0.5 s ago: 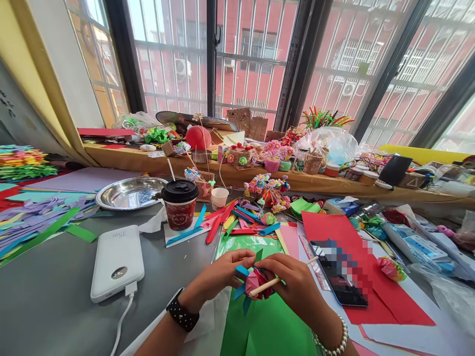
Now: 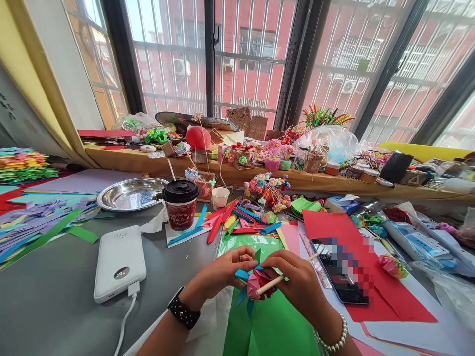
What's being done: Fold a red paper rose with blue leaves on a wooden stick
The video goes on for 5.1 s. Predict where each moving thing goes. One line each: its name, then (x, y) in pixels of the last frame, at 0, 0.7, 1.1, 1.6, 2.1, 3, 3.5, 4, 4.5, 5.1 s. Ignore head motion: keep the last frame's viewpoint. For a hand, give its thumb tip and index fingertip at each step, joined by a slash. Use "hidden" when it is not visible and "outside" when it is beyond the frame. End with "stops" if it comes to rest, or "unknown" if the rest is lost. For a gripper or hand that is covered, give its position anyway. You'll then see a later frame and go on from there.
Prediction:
red paper rose with blue and green leaves: (258, 281) (255, 263) (259, 242) (260, 243) (267, 245) (255, 253) stops
thin wooden stick: (286, 274) (283, 265) (288, 255) (283, 267) (295, 269) (293, 279) (294, 277) (283, 270) stops
left hand: (260, 265)/(255, 262) (256, 251)/(252, 253) (249, 255)/(254, 252) (249, 261)/(258, 261) (253, 263)/(251, 242) (253, 261)/(253, 263) (256, 262)/(257, 263) (240, 232)/(256, 233) (251, 244)/(256, 232) (249, 241)/(263, 237)
right hand: (266, 269)/(261, 269) (273, 262)/(268, 248) (282, 249)/(278, 247) (272, 257)/(271, 254) (273, 256)/(270, 260) (260, 260)/(262, 271) (261, 262)/(259, 266) (260, 268)/(256, 268) stops

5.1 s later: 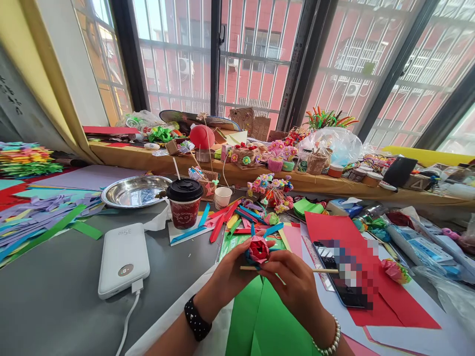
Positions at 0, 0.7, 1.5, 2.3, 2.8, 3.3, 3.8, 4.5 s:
left hand: (253, 241)/(268, 238) (252, 240)/(266, 238) (252, 241)/(266, 242) (255, 245)/(261, 254) (252, 241)/(260, 250) (253, 241)/(255, 250) (252, 240)/(260, 248) (243, 242)/(251, 224)
right hand: (265, 270)/(262, 270) (262, 265)/(272, 270) (263, 264)/(271, 269) (265, 263)/(272, 270) (261, 266)/(269, 267) (266, 266)/(262, 264) (270, 264)/(263, 263) (280, 257)/(278, 253)

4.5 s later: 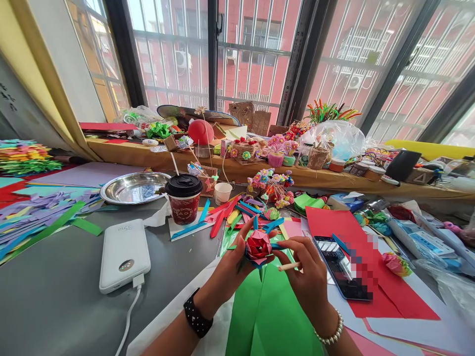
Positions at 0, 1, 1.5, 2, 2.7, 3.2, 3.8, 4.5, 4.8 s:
red paper rose with blue and green leaves: (258, 246) (253, 240) (260, 236) (257, 238) (265, 247) (265, 247) (265, 252) (268, 254) (269, 255)
thin wooden stick: (295, 265) (295, 273) (301, 274) (294, 270) (295, 272) (294, 274) (292, 274) (294, 269) (295, 269)
left hand: (242, 236)/(251, 219) (250, 243)/(254, 227) (261, 250)/(254, 244) (260, 244)/(257, 238) (260, 254)/(260, 239) (262, 254)/(265, 246) (261, 255)/(265, 253) (262, 258)/(267, 256) (263, 258)/(268, 256)
right hand: (279, 251)/(278, 247) (276, 257)/(269, 247) (279, 256)/(275, 251) (269, 265)/(268, 246) (278, 254)/(273, 244) (279, 256)/(270, 243) (278, 257)/(268, 244) (274, 256)/(271, 250) (275, 256)/(274, 253)

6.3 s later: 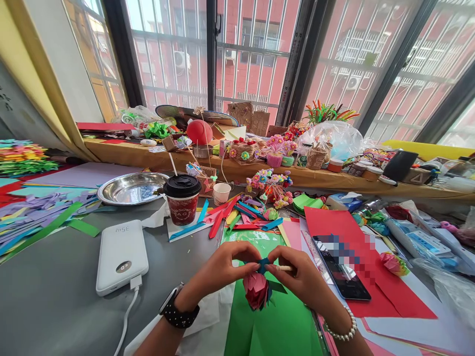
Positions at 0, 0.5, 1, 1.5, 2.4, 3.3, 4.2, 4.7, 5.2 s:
red paper rose with blue and green leaves: (258, 284) (259, 281) (260, 273) (260, 267) (262, 260) (259, 263) (261, 264) (262, 265) (260, 277)
thin wooden stick: (289, 269) (288, 266) (283, 278) (284, 272) (294, 272) (287, 267) (295, 257) (293, 260) (293, 263)
left hand: (261, 267)/(262, 265) (260, 265)/(258, 264) (261, 260)/(259, 257) (256, 258)/(257, 258) (266, 268)/(262, 235) (268, 272)/(267, 252) (267, 267)/(263, 246) (265, 264)/(262, 245) (264, 269)/(265, 255)
right hand: (268, 268)/(269, 269) (268, 263)/(268, 266) (269, 260)/(264, 260) (272, 260)/(264, 258) (279, 254)/(275, 254) (274, 258)/(265, 254) (275, 254)/(274, 247) (275, 255)/(271, 256) (273, 264)/(277, 271)

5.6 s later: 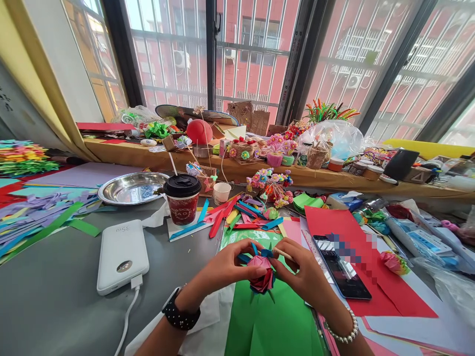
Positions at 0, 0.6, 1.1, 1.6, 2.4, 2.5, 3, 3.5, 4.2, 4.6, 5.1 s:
red paper rose with blue and green leaves: (260, 271) (260, 266) (261, 265) (263, 261) (267, 254) (266, 252) (261, 248) (260, 248) (257, 235) (261, 237) (262, 232)
thin wooden stick: (292, 260) (285, 260) (287, 263) (289, 266) (297, 262) (298, 262) (299, 267) (298, 269) (297, 267) (308, 261) (295, 267)
left hand: (268, 271)/(266, 255) (271, 276)/(265, 244) (268, 273)/(262, 234) (268, 271)/(259, 231) (273, 282)/(256, 219) (271, 272)/(251, 217) (270, 274)/(264, 231) (269, 271)/(265, 230) (257, 244)/(255, 225) (257, 248)/(258, 224) (254, 239)/(243, 221)
right hand: (273, 259)/(273, 264) (274, 258)/(266, 252) (273, 257)/(265, 251) (275, 254)/(266, 249) (280, 250)/(271, 241) (280, 249)/(273, 241) (280, 252)/(269, 233) (281, 260)/(265, 238) (279, 255)/(267, 233) (283, 248)/(280, 240) (272, 253)/(273, 260)

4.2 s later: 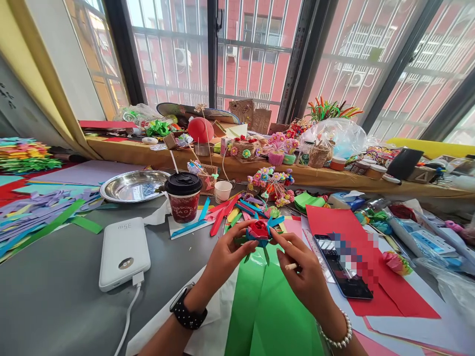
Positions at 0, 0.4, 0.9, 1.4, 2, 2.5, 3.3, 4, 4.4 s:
red paper rose with blue and green leaves: (258, 233) (262, 235) (263, 231) (255, 233) (257, 236) (262, 240) (262, 246) stops
thin wooden stick: (298, 266) (310, 260) (296, 266) (288, 275) (297, 261) (298, 260) (295, 263) (300, 260) (298, 261)
left hand: (258, 242)/(256, 223) (258, 246)/(259, 223) (255, 238)/(244, 220) (262, 245)/(249, 221) (262, 249)/(256, 223) (266, 255)/(261, 228) (269, 260)/(264, 233) (263, 253)/(264, 250) (263, 253)/(265, 253)
right hand: (280, 254)/(268, 231) (284, 247)/(281, 239) (273, 252)/(274, 259) (266, 273)/(268, 260) (284, 254)/(276, 263) (274, 254)/(271, 253) (270, 259)/(270, 261) (271, 254)/(265, 253) (270, 254)/(265, 257)

